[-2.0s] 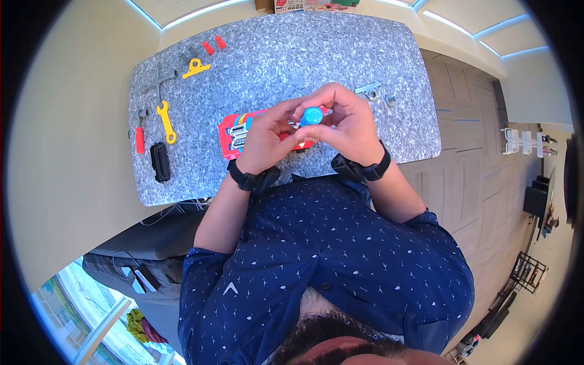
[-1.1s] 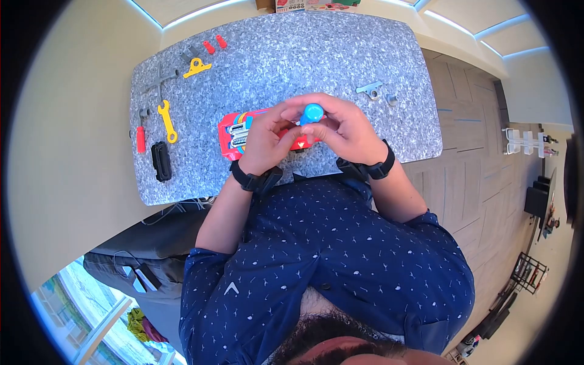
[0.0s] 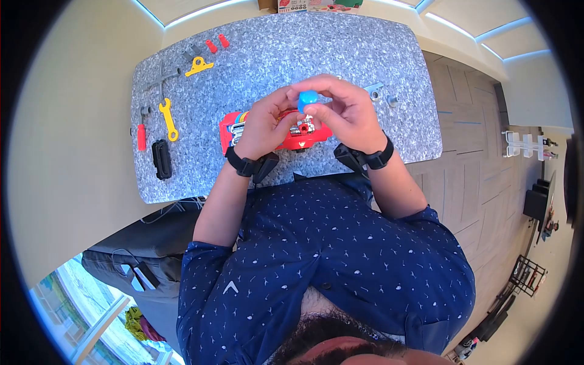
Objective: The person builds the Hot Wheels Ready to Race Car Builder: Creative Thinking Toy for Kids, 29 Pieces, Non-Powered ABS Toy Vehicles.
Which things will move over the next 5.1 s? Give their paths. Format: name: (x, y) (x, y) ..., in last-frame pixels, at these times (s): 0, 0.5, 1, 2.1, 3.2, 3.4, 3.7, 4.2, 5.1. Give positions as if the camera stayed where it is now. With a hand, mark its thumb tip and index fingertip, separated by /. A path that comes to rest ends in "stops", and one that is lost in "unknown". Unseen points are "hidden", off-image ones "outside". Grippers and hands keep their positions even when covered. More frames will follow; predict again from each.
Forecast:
red and yellow toy car: (275, 130) (275, 130) (275, 130) (275, 130) (275, 130) (275, 127) (280, 108) (247, 113) (254, 109)
blue-handled screwdriver: (307, 103) (302, 102) (312, 99) (308, 100) (407, 90) (390, 103) (372, 95) (362, 98) (306, 148)
silver toy bumper: (374, 89) (374, 89) (374, 89) (374, 89) (374, 89) (374, 89) (366, 90) (357, 92) (283, 155)
left hand: (299, 116)/(301, 87) (297, 118)/(304, 108) (303, 114)/(309, 93) (303, 136)/(303, 109) (279, 156)/(284, 106) (271, 155)/(277, 105) (280, 149)/(254, 95) (212, 123)/(252, 96) (274, 133)/(255, 106)
right hand: (297, 119)/(302, 89) (301, 107)/(289, 84) (302, 111)/(295, 85) (310, 106)/(302, 83) (397, 88)/(397, 75) (382, 103)/(384, 88) (367, 98)/(373, 86) (354, 98)/(359, 88) (294, 158)/(290, 140)

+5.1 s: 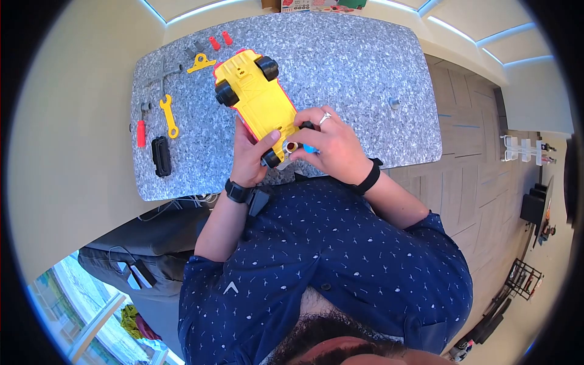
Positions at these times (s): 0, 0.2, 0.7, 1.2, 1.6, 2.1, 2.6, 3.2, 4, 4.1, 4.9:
red and yellow toy car: (260, 107) (259, 108) (254, 105) (252, 102) (243, 102) (235, 101) (232, 97) stops
blue-handled screwdriver: (309, 148) (344, 130) (390, 122) (324, 143) (334, 136) (309, 134) (307, 138) (309, 140) (310, 143) stops
silver toy bumper: (290, 154) (295, 151) (288, 144) (287, 146) (281, 144) (273, 143) hidden hidden hidden hidden hidden
gray plastic screw: (395, 104) (395, 104) (351, 121) (296, 145) (280, 135) (270, 134) (268, 135) (273, 135) stops
left hand: (277, 132)/(258, 104) (278, 134)/(262, 105) (267, 127)/(253, 102) (275, 128)/(251, 100) (267, 125)/(237, 99) (264, 124)/(227, 101) (267, 128)/(222, 102) (269, 128)/(225, 103) (268, 127)/(226, 102) (268, 126)/(226, 102) (258, 124)/(223, 100)
right hand: (297, 157)/(293, 140) (316, 139)/(319, 112) (378, 120)/(392, 101) (304, 153)/(299, 139) (321, 126)/(323, 121) (311, 144)/(314, 131) (304, 142)/(310, 122) (310, 148)/(312, 124) (308, 150)/(310, 128) (306, 148)/(309, 129) (305, 153)/(306, 141)

